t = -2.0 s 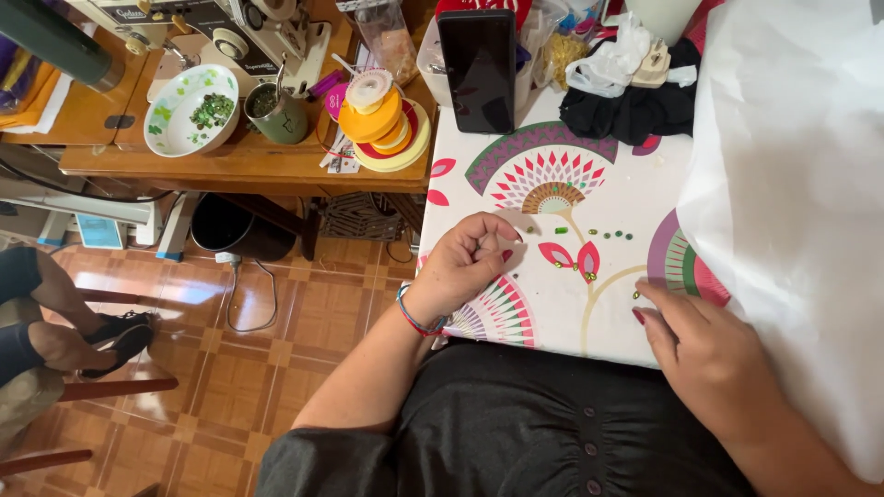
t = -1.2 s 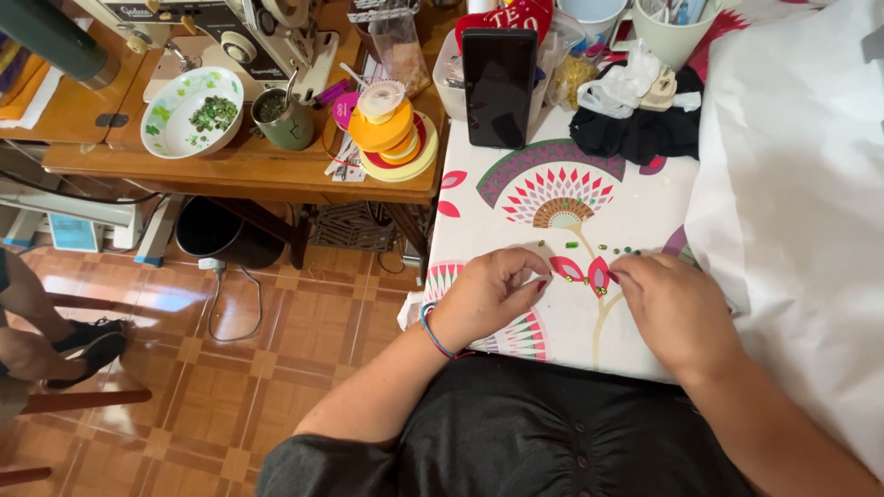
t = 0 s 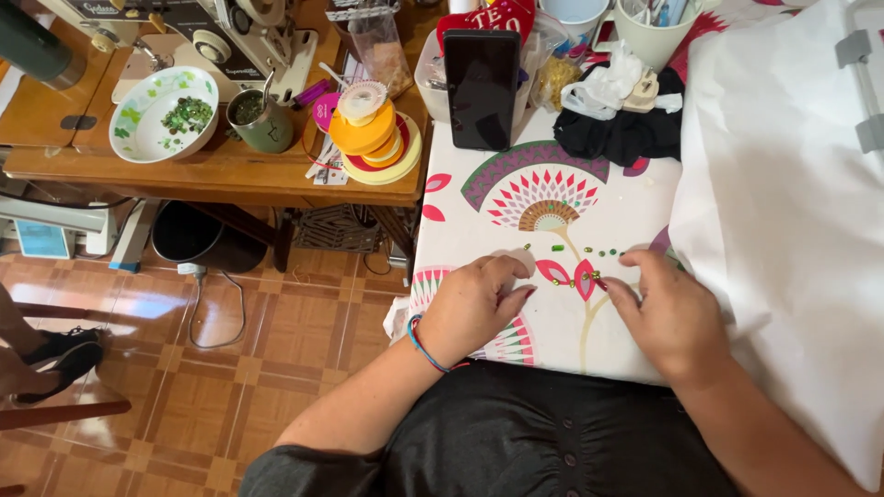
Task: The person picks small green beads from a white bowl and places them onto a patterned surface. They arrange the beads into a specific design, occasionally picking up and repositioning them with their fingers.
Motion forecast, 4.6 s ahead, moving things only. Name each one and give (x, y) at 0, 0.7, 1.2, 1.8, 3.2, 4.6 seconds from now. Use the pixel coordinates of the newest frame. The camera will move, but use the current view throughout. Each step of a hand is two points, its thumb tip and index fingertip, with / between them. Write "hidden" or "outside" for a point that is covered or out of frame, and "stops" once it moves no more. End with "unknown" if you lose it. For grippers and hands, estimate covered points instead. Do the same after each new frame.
bunch of small green beads: (581, 269) (581, 269) (576, 267) (569, 266) (578, 297) (576, 294)
left hand: (526, 293)/(522, 276) (521, 272)/(524, 238) (535, 278)/(550, 241) (529, 272)/(562, 243) (557, 306)/(556, 282) (509, 261)/(529, 252)
right hand: (609, 287)/(628, 264) (627, 285)/(619, 245) (627, 287)/(592, 243) (608, 280)/(576, 246) (615, 309)/(607, 298) (629, 298)/(622, 289)

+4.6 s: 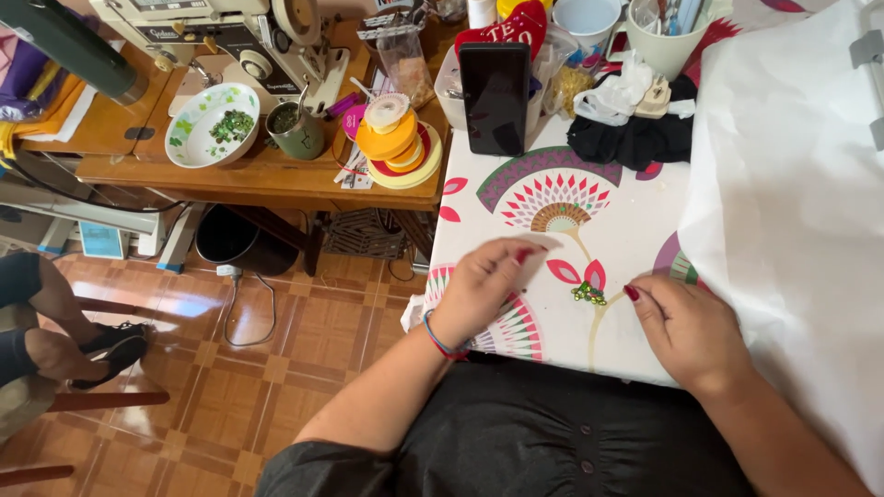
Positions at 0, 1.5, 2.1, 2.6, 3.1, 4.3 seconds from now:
bunch of small green beads: (588, 293) (588, 293) (588, 293) (588, 293) (577, 301) (544, 384)
left hand: (519, 259)/(539, 251) (431, 218)/(474, 206) (496, 319)/(537, 330) (556, 390)/(588, 418) (560, 348)/(594, 353) (562, 376)/(564, 384)
right hand: (641, 299)/(636, 290) (642, 299)/(642, 288) (664, 256)/(654, 270) (596, 229)/(586, 239) (563, 251)/(554, 260) (642, 267)/(620, 283)

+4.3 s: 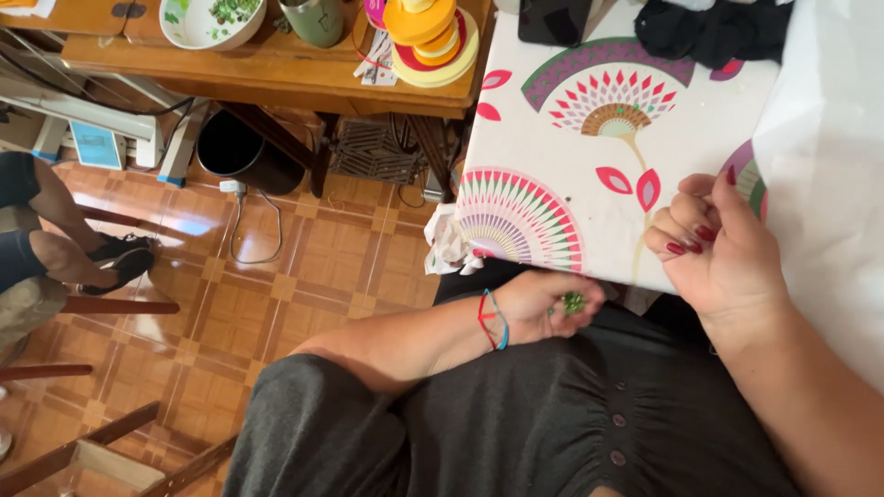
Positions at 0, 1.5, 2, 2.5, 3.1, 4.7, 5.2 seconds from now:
bunch of small green beads: (572, 302) hidden hidden (544, 199) hidden (689, 218) hidden
left hand: (597, 292)/(598, 301) (585, 283)/(543, 299) (572, 250)/(535, 284) (554, 169)/(553, 186) (593, 96)/(600, 122) (446, 68)/(441, 73) outside
right hand: (718, 172)/(689, 189) (709, 173)/(699, 217) (708, 178)/(699, 221) (711, 181)/(703, 219) (708, 181)/(699, 220) (741, 160)/(678, 167) unknown

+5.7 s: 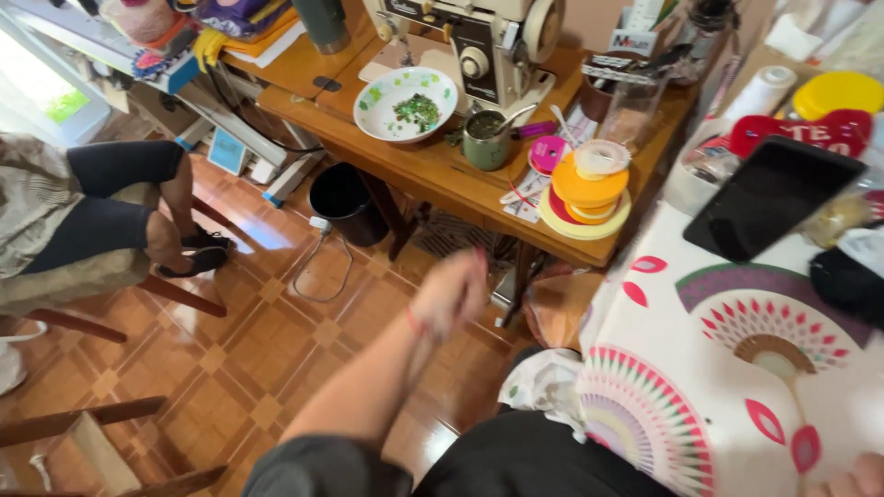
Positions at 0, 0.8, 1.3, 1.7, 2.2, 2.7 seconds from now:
bunch of small green beads: hidden (618, 484) outside outside hidden hidden
left hand: (478, 261)/(480, 281) (647, 473)/outside (710, 490)/outside (679, 488)/outside outside outside
right hand: (863, 446)/(846, 482) outside/(858, 320) (796, 397)/(759, 413) (739, 495)/outside outside outside

